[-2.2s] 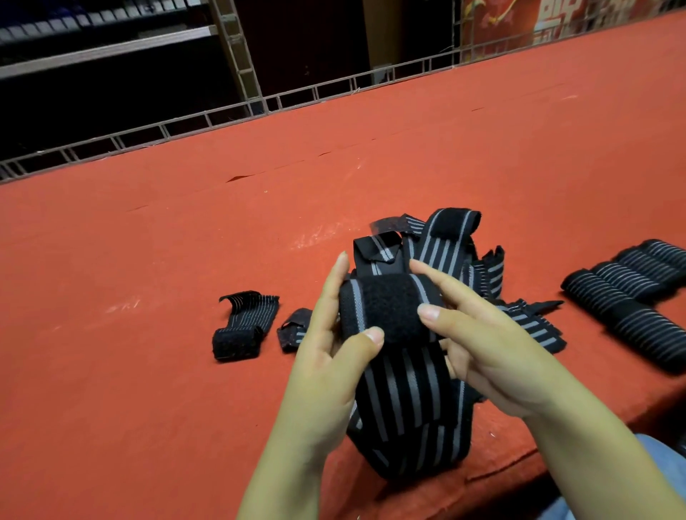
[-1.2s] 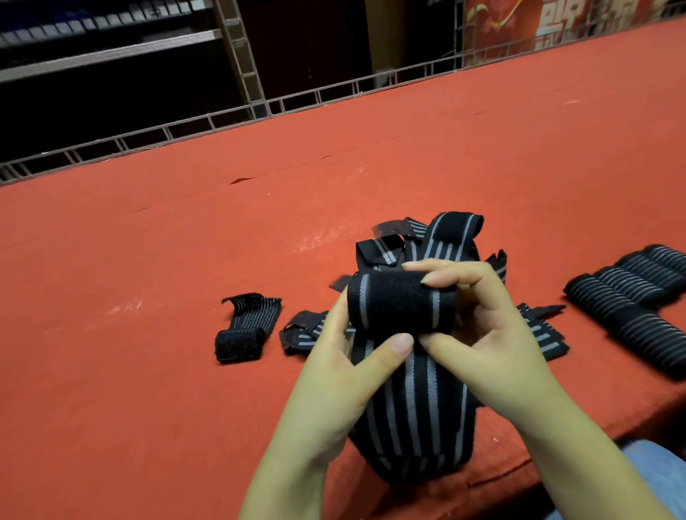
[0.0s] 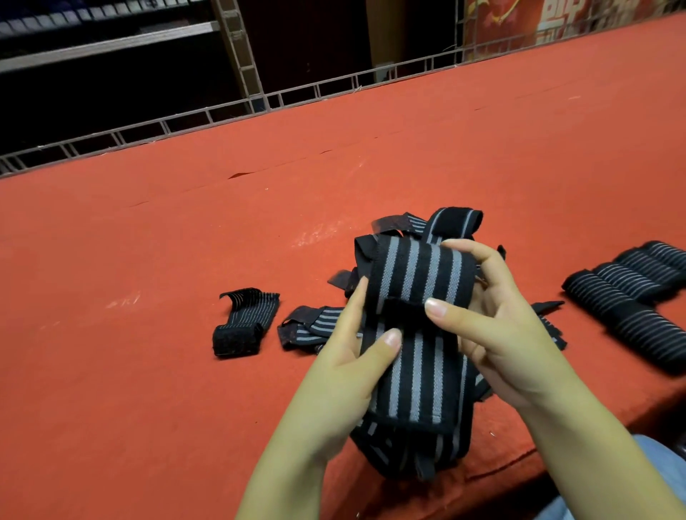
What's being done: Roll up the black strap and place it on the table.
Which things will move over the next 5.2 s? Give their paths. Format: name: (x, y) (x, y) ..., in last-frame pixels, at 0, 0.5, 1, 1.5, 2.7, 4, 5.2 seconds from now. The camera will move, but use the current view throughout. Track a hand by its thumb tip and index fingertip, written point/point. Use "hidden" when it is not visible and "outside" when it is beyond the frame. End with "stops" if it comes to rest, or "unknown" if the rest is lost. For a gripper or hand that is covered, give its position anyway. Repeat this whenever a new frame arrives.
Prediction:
black strap with wide grey stripes: (418, 300) (411, 317) (404, 334) (577, 307) (539, 251) (547, 255) (547, 255)
black strap with thin stripes: (245, 323) (245, 323) (245, 323) (245, 323) (245, 323) (258, 315) (330, 277)

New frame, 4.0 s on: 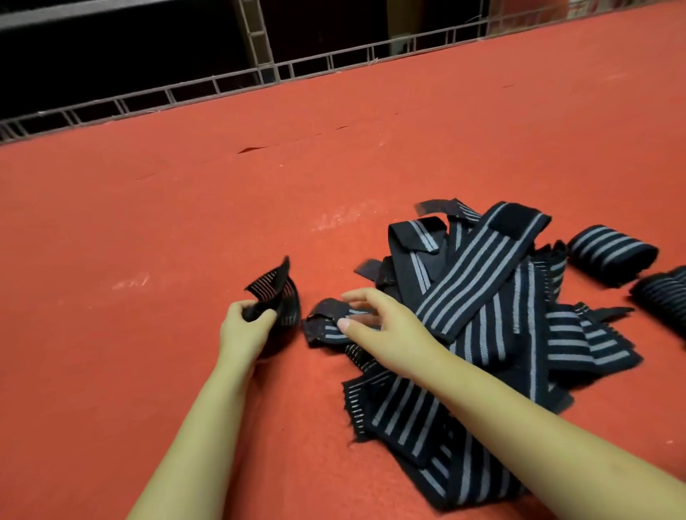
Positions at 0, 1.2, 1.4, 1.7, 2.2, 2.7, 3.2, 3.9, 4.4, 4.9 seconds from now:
black strap with thin stripes: (275, 303) (365, 269) (368, 320) (362, 345) (385, 339) (399, 387) (393, 399) (370, 402) (382, 395) (366, 382)
black strap with thin stripes and frayed edges: hidden hidden hidden hidden hidden hidden hidden (393, 273) (398, 275) (402, 259)
left hand: (276, 312)/(262, 305) (373, 256)/(385, 253) (419, 268)/(416, 253) (429, 320)/(430, 298) (405, 361)/(407, 365) (460, 338)/(459, 329) (402, 348)/(413, 342) (336, 339)/(346, 327) (352, 324)/(359, 313) (327, 324)/(324, 295)
right hand: (338, 319)/(335, 296) (496, 284)/(481, 294) (530, 288)/(458, 292) (449, 313)/(429, 310) (490, 301)/(493, 291) (479, 305)/(471, 302) (514, 283)/(514, 287) (411, 315)/(399, 299) (389, 269)/(383, 254) (390, 230)/(396, 237)

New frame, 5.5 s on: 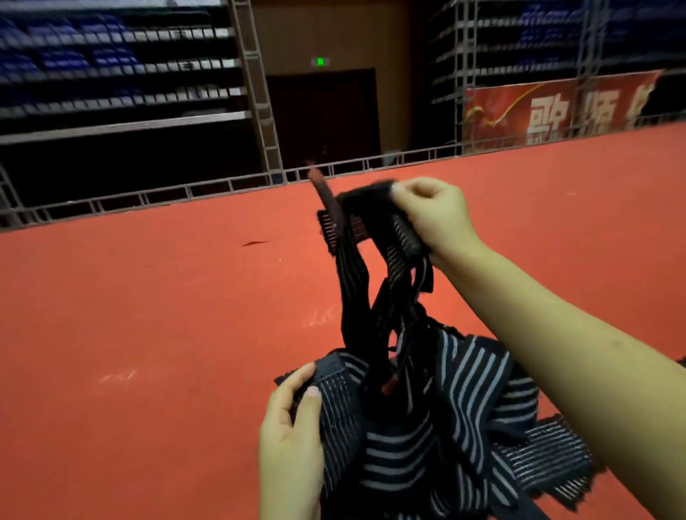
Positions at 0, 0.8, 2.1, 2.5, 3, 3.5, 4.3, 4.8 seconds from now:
black strap with thin stripes: (339, 413) (357, 455) (345, 450) (368, 460) (354, 444) (352, 508) (380, 512) outside
black strap with thin stripes and frayed edges: (370, 220) (451, 378) (489, 324) (522, 267) (434, 444) (450, 484) (596, 387) (579, 445)
left hand: (309, 380)/(317, 359) (353, 407)/(354, 406) (354, 355)/(345, 395) (369, 381)/(358, 417) (361, 380)/(350, 414) (381, 399)/(358, 414) (402, 391)/(393, 421) (380, 404)/(385, 414)
right hand: (384, 193)/(385, 200) (479, 375)/(488, 382) (559, 263)/(574, 273) (562, 222)/(572, 227) (440, 442)/(438, 418) (410, 438)/(412, 415) (575, 326)/(571, 334) (487, 337)/(478, 328)

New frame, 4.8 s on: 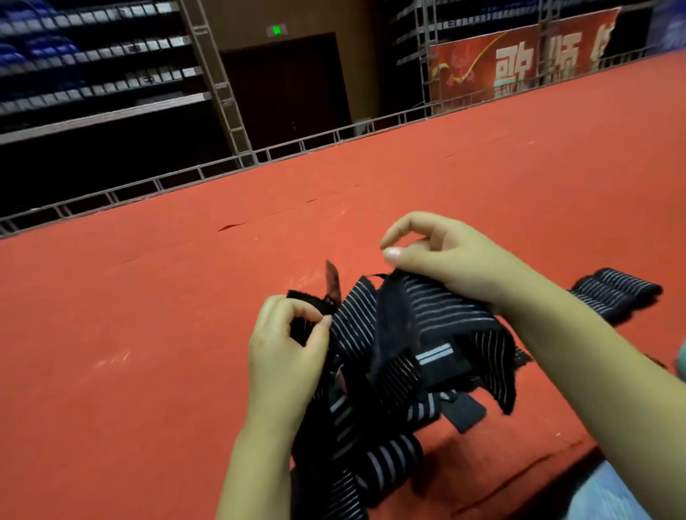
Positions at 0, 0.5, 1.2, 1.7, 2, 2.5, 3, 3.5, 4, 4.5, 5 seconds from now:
black strap with thin stripes: (313, 413) (316, 420) (350, 448) (331, 436) (322, 425) (319, 411) (317, 397) (342, 445) (344, 439) (341, 427) (363, 416)
black strap with thin stripes and frayed edges: (445, 316) (423, 374) (418, 329) (358, 337) (352, 327) (372, 352) (393, 376) (381, 416) (378, 404) (370, 404) (372, 414)
left hand: (321, 323)/(319, 326) (307, 346)/(329, 336) (395, 316)/(399, 296) (306, 310)/(321, 314) (284, 305)/(297, 310) unknown
right hand: (383, 254)/(377, 248) (366, 327)/(370, 335) (362, 253)/(351, 259) (373, 331)/(366, 307) (422, 335)/(413, 327) unknown

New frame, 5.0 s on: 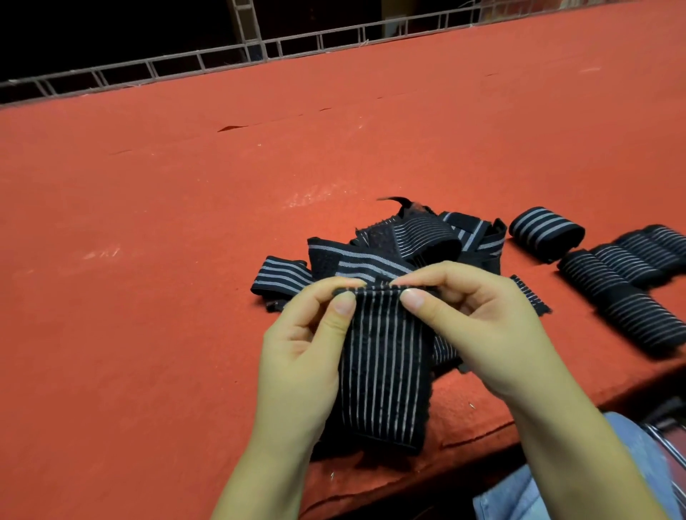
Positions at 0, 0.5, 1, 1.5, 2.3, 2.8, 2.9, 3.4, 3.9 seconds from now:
black strap with thin stripes: (375, 354) (383, 351) (385, 344) (381, 219) (386, 0) (384, 223) (382, 262) (380, 311) (384, 304)
black strap with thin stripes and frayed edges: (386, 354) (391, 356) (391, 350) (383, 219) outside (387, 223) (385, 262) (383, 311) (387, 304)
left hand: (352, 296)/(369, 284) (365, 292)/(376, 292) (353, 295)/(376, 284) (372, 264)/(351, 241) (404, 151)/(383, 124) (338, 125)/(366, 143) (342, 170)/(362, 170) (337, 235)/(364, 237) (354, 265)/(344, 189)
right hand: (401, 296)/(396, 292) (391, 306)/(384, 286) (400, 292)/(385, 274) (418, 138)/(413, 123) outside (391, 113)/(380, 86) (387, 171)/(380, 153) (385, 260)/(376, 252) (399, 253)/(378, 241)

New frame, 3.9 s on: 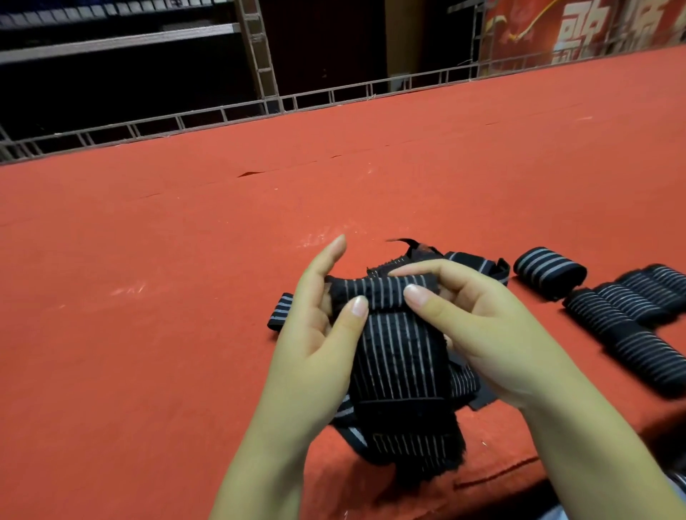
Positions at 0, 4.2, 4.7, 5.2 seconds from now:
black strap with thin stripes: (394, 338) (415, 332) (417, 328) (419, 324)
black strap with thin stripes and frayed edges: (397, 338) (415, 321) (418, 312) (420, 302)
left hand: (368, 303)/(359, 240) (382, 286)/(404, 272) unknown
right hand: (406, 293)/(388, 282) (419, 323)/(416, 294) unknown

